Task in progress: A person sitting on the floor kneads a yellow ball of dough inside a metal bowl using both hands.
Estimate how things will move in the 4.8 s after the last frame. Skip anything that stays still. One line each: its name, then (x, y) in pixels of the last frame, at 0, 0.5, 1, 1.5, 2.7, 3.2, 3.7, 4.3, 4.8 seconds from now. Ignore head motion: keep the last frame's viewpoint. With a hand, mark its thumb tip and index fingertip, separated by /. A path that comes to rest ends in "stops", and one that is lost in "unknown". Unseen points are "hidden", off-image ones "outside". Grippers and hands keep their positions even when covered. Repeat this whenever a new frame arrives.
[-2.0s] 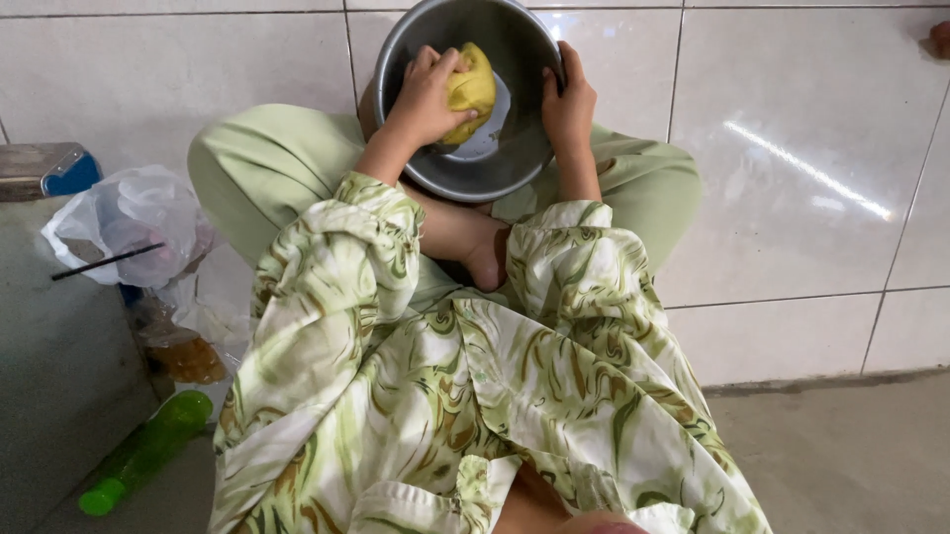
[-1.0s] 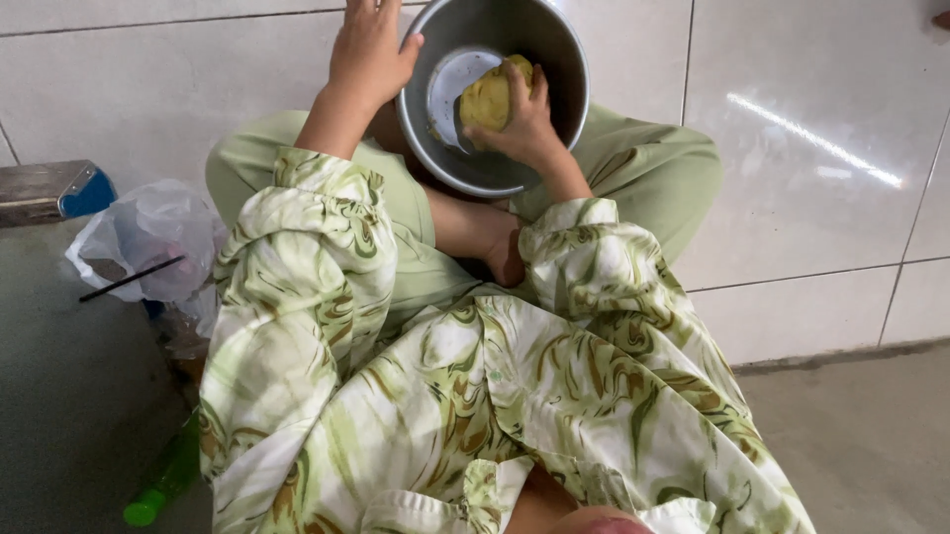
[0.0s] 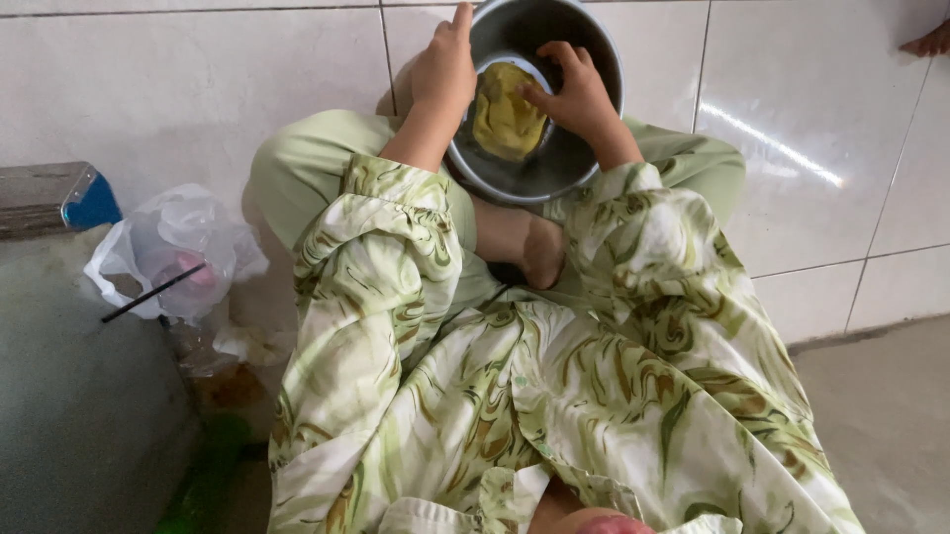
yellow dough ball: (508, 111) (520, 132) (521, 136) (534, 104) (565, 96) (510, 97) (503, 92) (507, 129) (498, 98)
right hand: (524, 91)/(543, 51) (526, 146)/(525, 84) (494, 152)/(505, 119) (533, 73)/(551, 70) (581, 122)/(593, 87) (514, 114)/(514, 83) (481, 112)/(533, 56) (504, 160)/(492, 113) (483, 118)/(506, 62)

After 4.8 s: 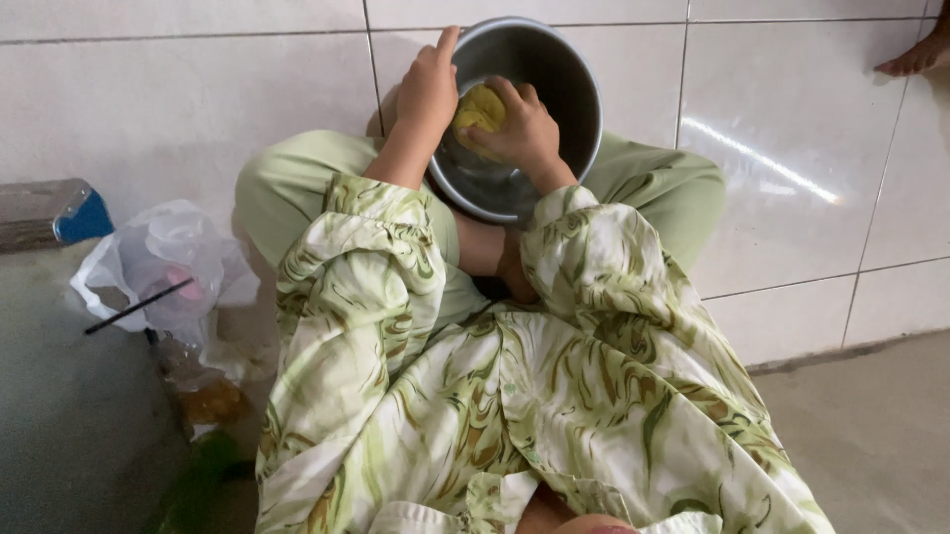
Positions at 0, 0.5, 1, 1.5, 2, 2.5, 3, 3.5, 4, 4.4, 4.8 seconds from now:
yellow dough ball: (482, 116) (474, 143) (479, 133) (468, 151) (471, 134) (478, 155) (482, 126) (485, 132) (479, 109) (501, 111) (495, 154)
right hand: (468, 135)/(489, 82) (458, 170)/(473, 88) (465, 130)/(484, 81) (464, 187)/(456, 118) (451, 141)/(463, 89) (473, 191)/(479, 125) (475, 114)/(490, 85) (475, 167)/(505, 94) (459, 116)/(476, 77) (501, 133)/(516, 111) (514, 132)/(528, 100)

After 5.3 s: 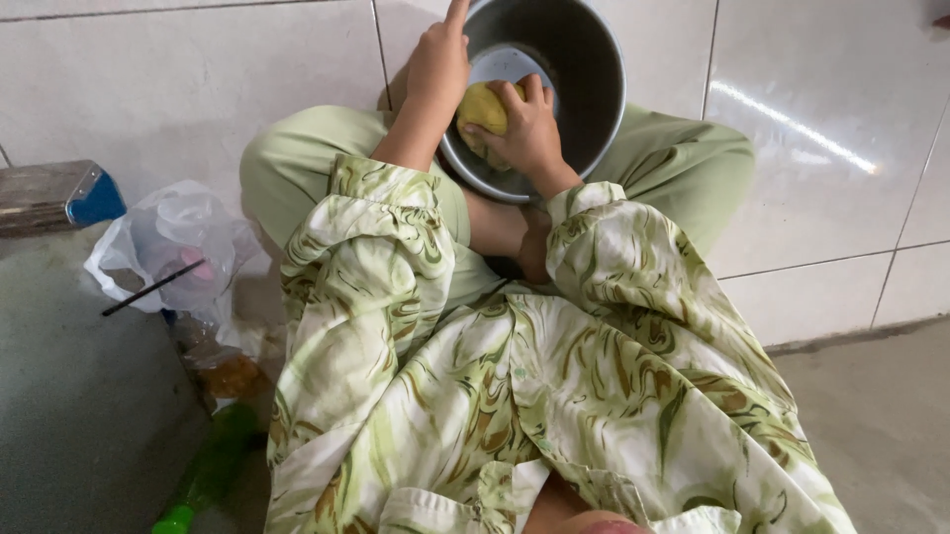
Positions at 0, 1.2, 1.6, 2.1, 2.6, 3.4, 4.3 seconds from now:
yellow dough ball: (490, 119) (492, 108) (512, 105) (498, 114) (533, 85) (503, 97) (524, 84)
left hand: (459, 40)/outside (457, 47)/(459, 4) (453, 48)/(455, 2) (456, 49)/(460, 6) (452, 50)/(456, 6) (451, 43)/outside (441, 72)/outside
right hand: (468, 129)/(489, 84) (471, 125)/(490, 72) (495, 112)/(518, 62) (491, 148)/(482, 88) (517, 115)/(524, 57) (487, 114)/(514, 46) (509, 113)/(525, 49)

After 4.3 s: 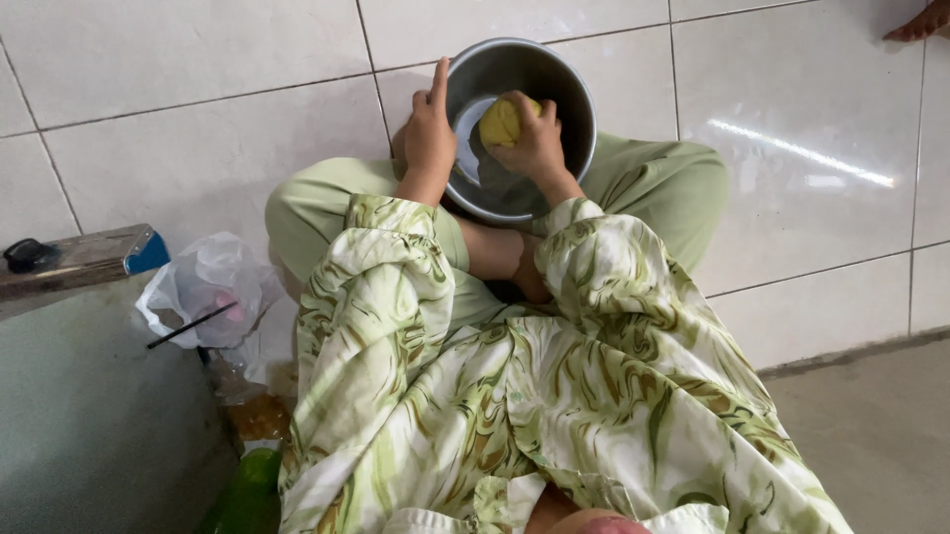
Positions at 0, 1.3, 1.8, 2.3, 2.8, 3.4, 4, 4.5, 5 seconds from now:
yellow dough ball: (509, 125) (496, 103) (500, 99) (499, 99) (495, 160) (480, 176) (484, 187) (496, 178) (482, 160)
metal bowl: (512, 131) (500, 99) (508, 98) (507, 98) (505, 166) (499, 179) (495, 176) (498, 174) (485, 169)
left hand: (436, 123)/(445, 61) (431, 111)/(410, 48) (431, 120)/(423, 51) (456, 154)/(425, 95) (441, 201)/(416, 148) (431, 216)/(411, 161) (425, 202)/(412, 149) (426, 202)/(412, 151) (501, 193)/(504, 133)
right hand: (500, 151)/(506, 96) (497, 150)/(490, 68) (496, 139)/(492, 64) (501, 133)/(491, 63) (491, 196)/(489, 139) (461, 221)/(460, 152) (478, 229)/(460, 164) (493, 193)/(495, 153) (537, 151)/(557, 107)

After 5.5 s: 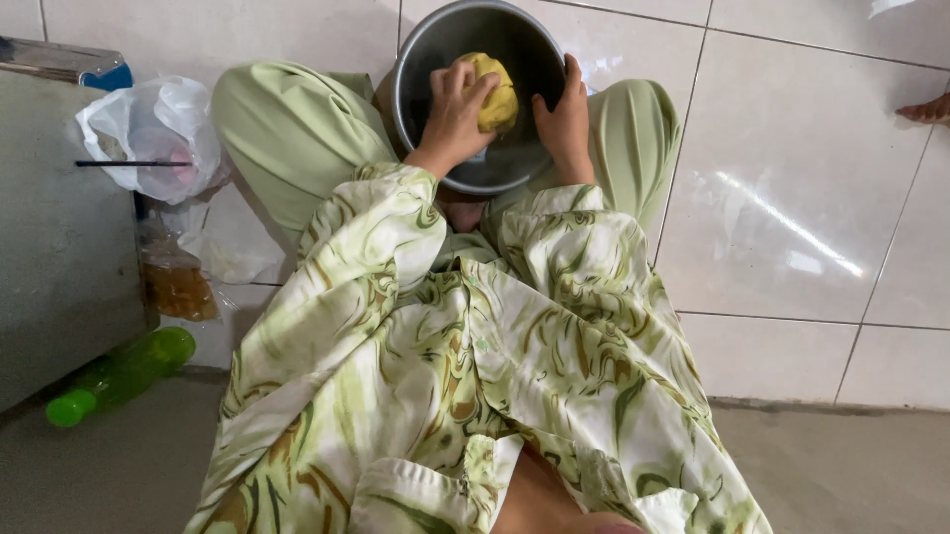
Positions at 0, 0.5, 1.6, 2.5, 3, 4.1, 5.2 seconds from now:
yellow dough ball: (484, 93) (485, 99) (477, 71) (494, 89) (488, 80) (484, 94) (492, 109)
left hand: (490, 121)/(498, 83) (488, 132)/(507, 77) (499, 92)/(495, 48) (495, 117)/(517, 71) (483, 110)/(482, 78) (499, 126)/(513, 72) (504, 120)/(516, 94)

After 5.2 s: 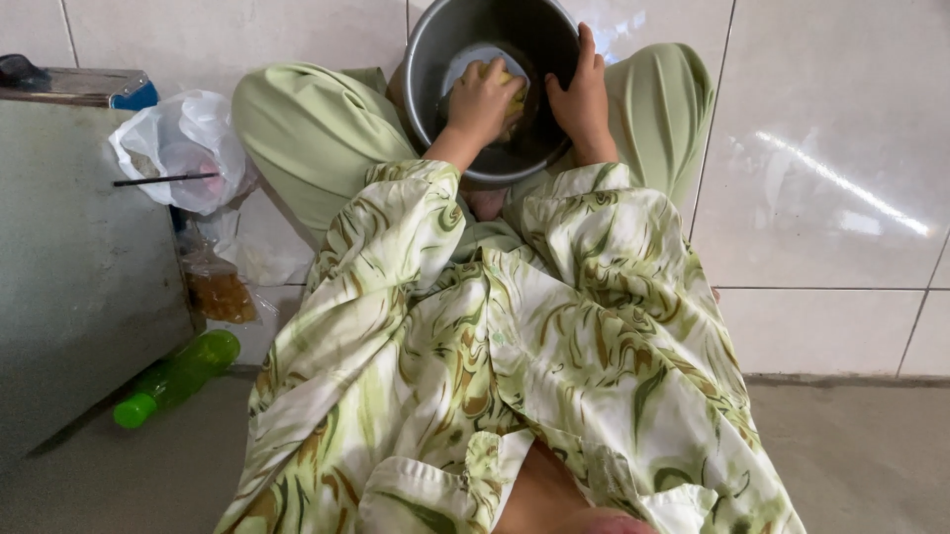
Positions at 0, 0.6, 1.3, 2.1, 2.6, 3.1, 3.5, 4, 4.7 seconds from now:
left hand: (509, 107)/(519, 79) (485, 113)/(494, 92) (504, 87)/(521, 62) (492, 120)/(485, 53) (501, 118)/(476, 44) (476, 124)/(490, 52) (491, 121)/(492, 37) (492, 109)/(506, 52) (449, 49)/(471, 28)
right hand: (554, 78)/(584, 25) (558, 76)/(590, 23) (559, 75)/(594, 20) (495, 61)/(496, 57) (514, 45)/(514, 54) (509, 71)/(520, 49) (501, 48)/(505, 38) (525, 49)/(520, 46) (479, 137)/(475, 69)

